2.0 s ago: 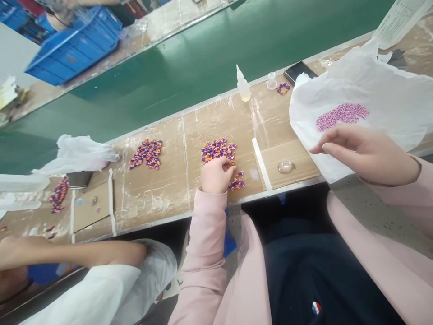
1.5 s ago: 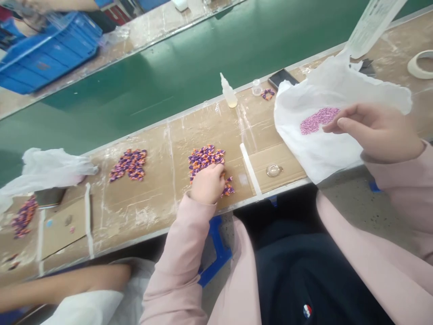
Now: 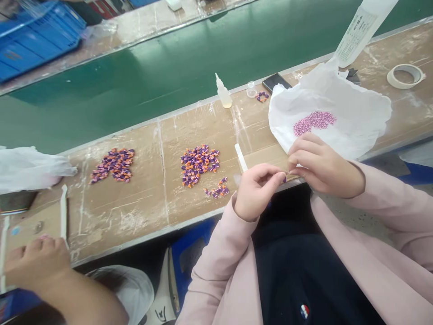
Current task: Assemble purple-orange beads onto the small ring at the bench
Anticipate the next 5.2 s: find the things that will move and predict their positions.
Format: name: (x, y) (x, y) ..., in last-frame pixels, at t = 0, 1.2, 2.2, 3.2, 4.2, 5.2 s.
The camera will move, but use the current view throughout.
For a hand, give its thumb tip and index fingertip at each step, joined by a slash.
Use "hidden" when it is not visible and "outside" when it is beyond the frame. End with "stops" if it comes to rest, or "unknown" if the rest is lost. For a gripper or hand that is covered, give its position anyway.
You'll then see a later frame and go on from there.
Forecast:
purple-orange cone bead: (283, 180) hidden (263, 189) (259, 188) (266, 192) (226, 181)
thin wooden toothpick: (292, 177) hidden (271, 165) (266, 182) (272, 193) (279, 169)
left hand: (289, 172)/(288, 180) (284, 187)/(283, 190) (266, 192)/(264, 189) (260, 191)/(257, 187) (266, 200)/(261, 193) (230, 189)/(228, 187)
right hand: (292, 168)/(294, 174) (284, 188)/(291, 190) (278, 165)/(282, 166) (266, 183)/(274, 182) (273, 194)/(277, 196) (279, 163)/(278, 164)

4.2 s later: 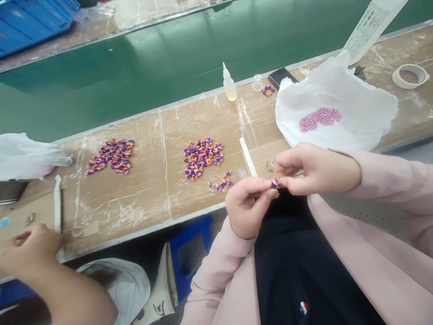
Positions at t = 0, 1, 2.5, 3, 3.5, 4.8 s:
purple-orange cone bead: (275, 184) (231, 175) hidden hidden hidden hidden
purple-orange cone bead: hidden hidden (278, 182) (275, 188) (288, 202) hidden
thin wooden toothpick: (282, 185) (288, 162) hidden hidden hidden hidden
left hand: (275, 192)/(270, 186) (234, 182)/(233, 180) (282, 181)/(277, 183) (276, 187)/(273, 193) (291, 202)/(284, 206) (292, 176)/(290, 178)
right hand: (283, 186)/(287, 188) (290, 156)/(286, 157) (280, 180)/(274, 184) (311, 129)/(310, 131) (302, 133)/(307, 135) (322, 136)/(320, 136)

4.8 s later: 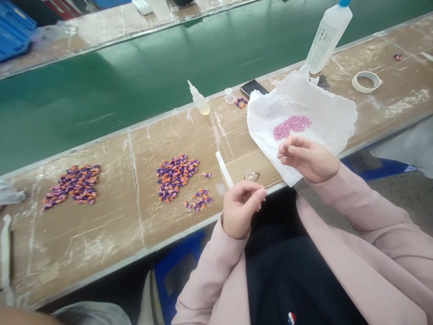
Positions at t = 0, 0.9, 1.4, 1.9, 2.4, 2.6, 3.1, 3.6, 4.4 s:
purple-orange cone bead: hidden hidden hidden (263, 194) (250, 201) (247, 199) (239, 195) (240, 200) (236, 199)
thin wooden toothpick: hidden (275, 186) hidden hidden hidden hidden (249, 193) (253, 174) (243, 193)
left hand: (264, 190)/(263, 192) (268, 177)/(267, 184) (277, 189)/(270, 195) (260, 189)/(260, 191) (250, 191)/(251, 200) (248, 196)/(252, 204) (238, 197)/(240, 195) (242, 203)/(241, 201) (236, 206)/(234, 198)
right hand: (285, 150)/(286, 148) (274, 171)/(267, 172) (279, 186)/(281, 192) (267, 187)/(272, 194) (259, 188)/(257, 196) (255, 194)/(258, 197) (259, 187)/(263, 192) (259, 171)/(264, 172) (245, 193)/(251, 195)

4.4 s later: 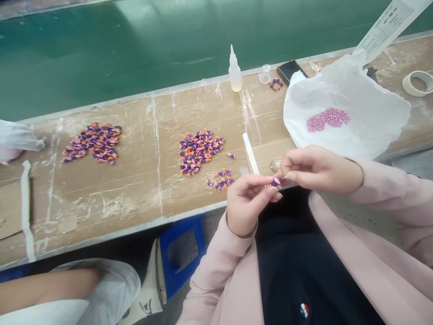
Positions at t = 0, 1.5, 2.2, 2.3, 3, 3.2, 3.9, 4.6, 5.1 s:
purple-orange cone bead: (275, 182) (288, 193) (285, 193) (279, 188) hidden hidden hidden hidden hidden
purple-orange cone bead: (232, 155) (232, 155) (232, 155) (232, 155) (232, 152) (232, 151) (271, 166) (303, 175) hidden
thin wooden toothpick: (283, 178) (298, 196) (298, 183) (297, 181) hidden hidden hidden hidden hidden
left hand: (276, 190)/(273, 182) (286, 200)/(286, 193) (277, 195)/(292, 195) (269, 192)/(279, 191) (230, 156)/(231, 159) (227, 153)/(227, 158) (272, 171)/(262, 169) (299, 173)/(296, 178) (321, 178)/(323, 159)
right hand: (287, 177)/(292, 181) (299, 194)/(308, 199) (313, 178)/(297, 177) (317, 174)/(303, 174) (337, 150)/(328, 151) (350, 129)/(343, 129) (309, 132)/(314, 134) (333, 139)/(330, 146) (328, 160)/(336, 166)

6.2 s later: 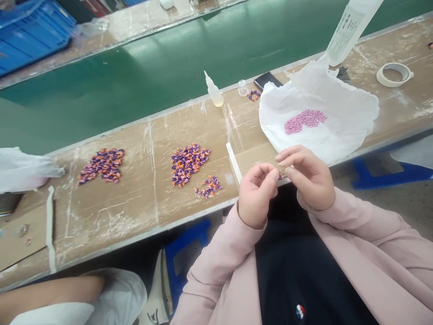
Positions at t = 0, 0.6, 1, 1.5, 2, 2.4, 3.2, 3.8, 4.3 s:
purple-orange cone bead: hidden hidden (272, 187) (261, 186) (252, 185) (246, 184) (245, 187) (240, 191) (251, 195)
thin wooden toothpick: hidden hidden hidden hidden hidden (264, 166) (261, 167) (257, 186) (265, 193)
left hand: (279, 170)/(276, 178) (279, 173)/(276, 179) (275, 178)/(271, 184) (270, 185)/(270, 194) (268, 188)/(271, 193) (253, 188)/(249, 182) (255, 190)/(253, 188) (252, 196)/(248, 190) (259, 199)/(253, 194)
right hand: (286, 169)/(283, 169) (283, 177)/(285, 182) (282, 176)/(283, 182) (278, 180)/(278, 186) (276, 186)/(279, 191) (274, 167)/(277, 170) (267, 162)/(270, 164) (258, 186)/(264, 189) (266, 190)/(268, 195)

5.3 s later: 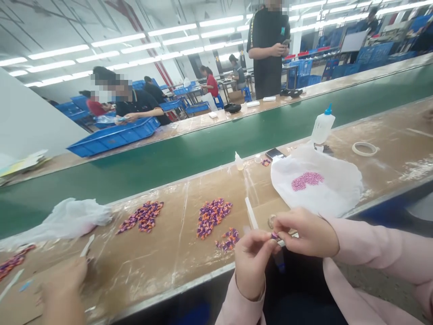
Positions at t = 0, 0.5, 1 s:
purple-orange cone bead: (275, 236) (270, 236) (220, 249)
left hand: (275, 242)/(272, 243) (274, 243)/(269, 237) (220, 251)/(221, 250)
right hand: (283, 235)/(285, 241) (287, 218)/(282, 221) (305, 201)/(303, 206)

